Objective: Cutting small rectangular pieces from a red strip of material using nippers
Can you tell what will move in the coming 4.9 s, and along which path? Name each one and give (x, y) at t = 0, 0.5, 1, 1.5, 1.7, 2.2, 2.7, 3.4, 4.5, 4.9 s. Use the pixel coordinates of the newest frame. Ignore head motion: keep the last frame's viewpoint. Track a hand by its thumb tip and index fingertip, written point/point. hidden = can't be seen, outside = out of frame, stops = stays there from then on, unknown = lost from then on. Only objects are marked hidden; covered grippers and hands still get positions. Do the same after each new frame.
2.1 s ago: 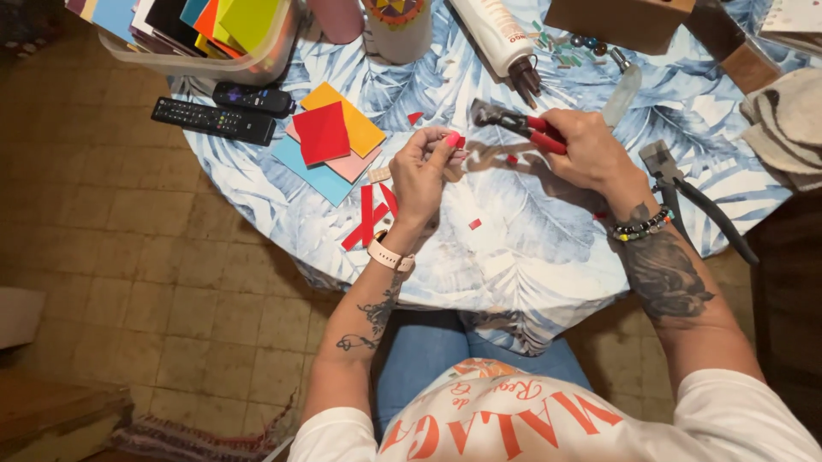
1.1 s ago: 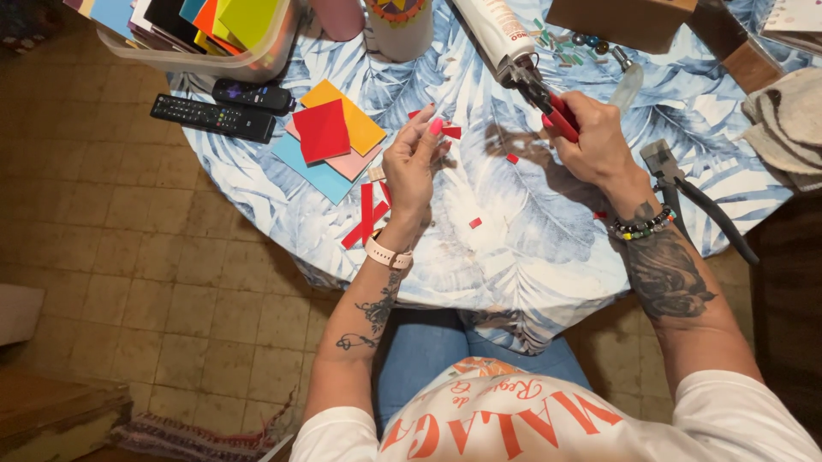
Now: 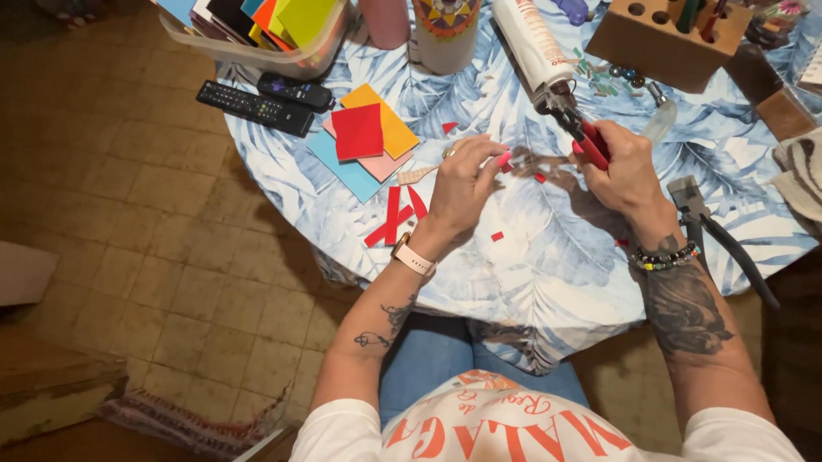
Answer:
red-handled nippers: (578, 128) (578, 129) (587, 128) (654, 120) (666, 120) (673, 119) (661, 112) (640, 113) (620, 122) (620, 119)
long red strip: (392, 216) (392, 216) (392, 216) (392, 216) (392, 216) (392, 216) (392, 216) (392, 216) (408, 212) (428, 214)
small pointed red piece: (505, 166) (494, 163) (446, 126) stops
small red rectangular piece: (622, 243) (622, 243) (622, 243) (622, 243) (619, 248) (539, 193) stops
small red rectangular piece: (497, 236) (497, 236) (497, 236) (497, 236) (497, 236) (497, 236) (504, 236) (535, 194) stops
left hand: (504, 159)/(504, 157) (491, 156)/(491, 155) (449, 106)/(445, 110) (604, 233)/(600, 222) (624, 244)/(621, 235) (543, 191)/(535, 183) (512, 240)/(501, 229) (521, 297)/(514, 281) (410, 220)/(392, 215) (435, 219)/(415, 202)
right hand: (581, 158)/(585, 135) (580, 155)/(588, 134) (593, 155)/(594, 130) (637, 126)/(634, 123) (647, 121)/(639, 120) (655, 119)/(642, 118) (643, 121)/(632, 121) (621, 142)/(634, 117) (602, 139)/(601, 133) (604, 141)/(602, 131)

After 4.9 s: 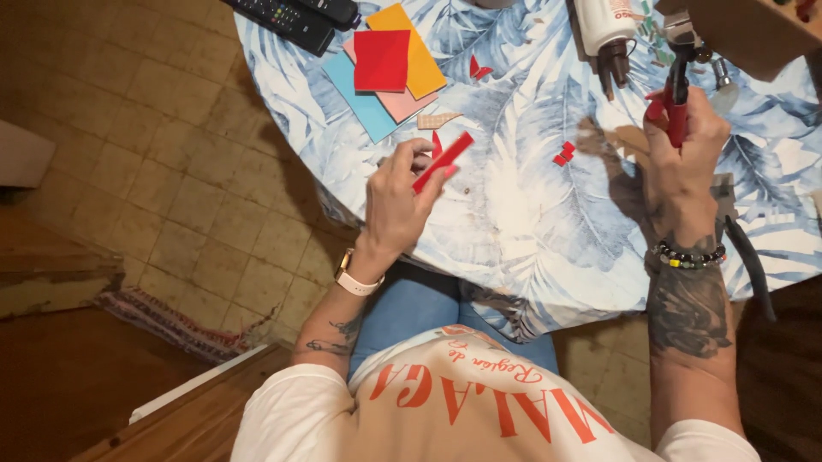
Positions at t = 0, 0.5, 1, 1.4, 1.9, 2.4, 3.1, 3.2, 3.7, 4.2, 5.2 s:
red-handled nippers: (677, 90) (678, 87) (678, 90) (678, 90) (653, 100) (665, 115) (624, 116) (623, 117) (618, 121) (618, 126) (743, 236)
long red strip: (442, 162) (478, 176) (475, 185) (480, 174) (473, 202) (547, 123) (524, 76) (522, 72) (535, 86) (540, 89) hidden
left hand: (449, 169)/(431, 146) (489, 184)/(481, 148) (491, 165)/(486, 169) (494, 164)/(497, 155) (486, 201)/(487, 165) (557, 124)/(563, 110) (530, 66)/(518, 59) (528, 58)/(512, 56) (546, 71)/(526, 69) (553, 74)/(532, 70) (596, 192)/(601, 177)
right hand: (651, 113)/(652, 101) (654, 112)/(655, 103) (653, 107)/(655, 106) (655, 114)/(659, 106) (625, 124)/(614, 140) (644, 140)/(643, 130) (633, 142)/(642, 115) (629, 148)/(639, 120) (632, 152)/(643, 121) (630, 154)/(642, 121) (707, 246)/(666, 235)

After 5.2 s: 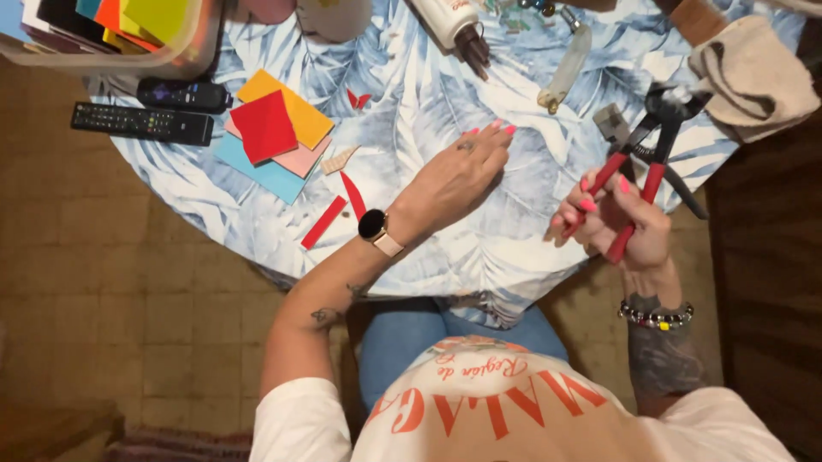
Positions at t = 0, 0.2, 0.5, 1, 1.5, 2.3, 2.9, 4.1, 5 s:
red-handled nippers: (642, 157) (654, 140) (683, 92) (500, 70) (494, 91) (558, 23) (493, 100) (483, 111) (486, 116)
long red strip: hidden hidden hidden (413, 115) (399, 106) (377, 107) (399, 110) (400, 113) (401, 117)
left hand: (504, 169)/(503, 154) (494, 175)/(487, 165) (459, 160)/(469, 135) (388, 106)/(395, 99) (357, 100)/(363, 101) (337, 102)/(348, 101) (360, 103)/(364, 105) (362, 103)/(370, 99) (365, 105)/(371, 101)
right hand: (618, 178)/(580, 182) (633, 163)/(603, 165) (652, 124)/(631, 123) (526, 96)/(508, 80) (533, 110)/(514, 77) (542, 57)/(549, 78) (518, 118)/(505, 92) (511, 131)/(498, 98) (514, 137)/(499, 107)

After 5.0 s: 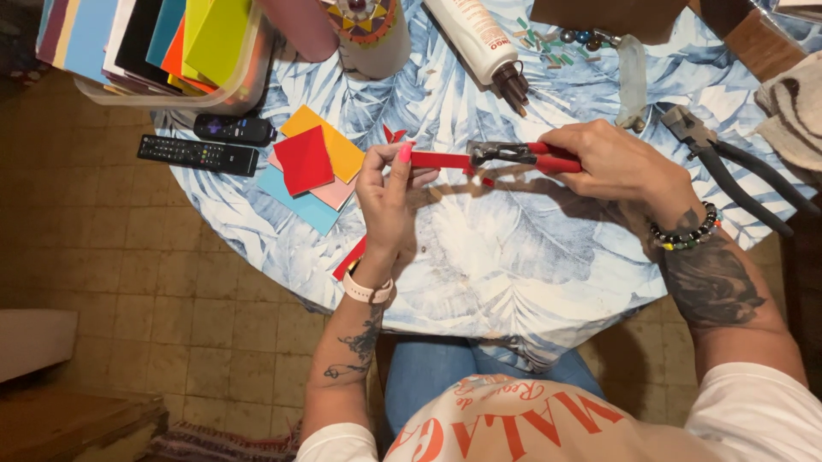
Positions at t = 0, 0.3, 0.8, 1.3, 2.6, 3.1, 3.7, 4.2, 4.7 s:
left hand: (399, 149)/(406, 144) (440, 156)/(440, 144) (443, 154)/(445, 144) (443, 153)/(445, 145) (438, 148)/(439, 140) (446, 151)/(442, 142) (448, 153)/(444, 143) stops
right hand: (553, 179)/(538, 147) (549, 178)/(534, 150) (550, 176)/(535, 148) (551, 175)/(536, 148) (541, 165)/(535, 138) (542, 169)/(530, 135) stops

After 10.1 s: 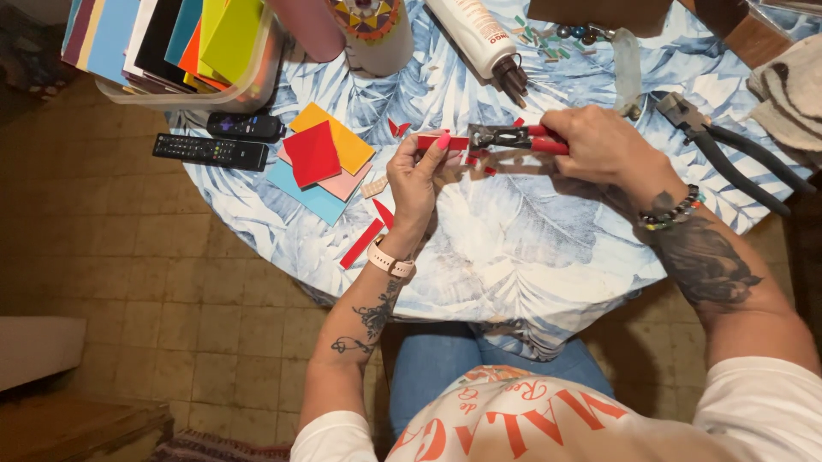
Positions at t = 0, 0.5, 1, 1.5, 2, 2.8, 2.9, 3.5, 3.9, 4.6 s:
right hand: (553, 156)/(544, 136) (556, 150)/(543, 122) (553, 156)/(536, 125) (549, 158)/(534, 128) (550, 159)/(533, 128) (553, 158)/(539, 136) (551, 156)/(539, 137) (549, 151)/(541, 123) (549, 157)/(534, 123) (547, 157)/(532, 127)

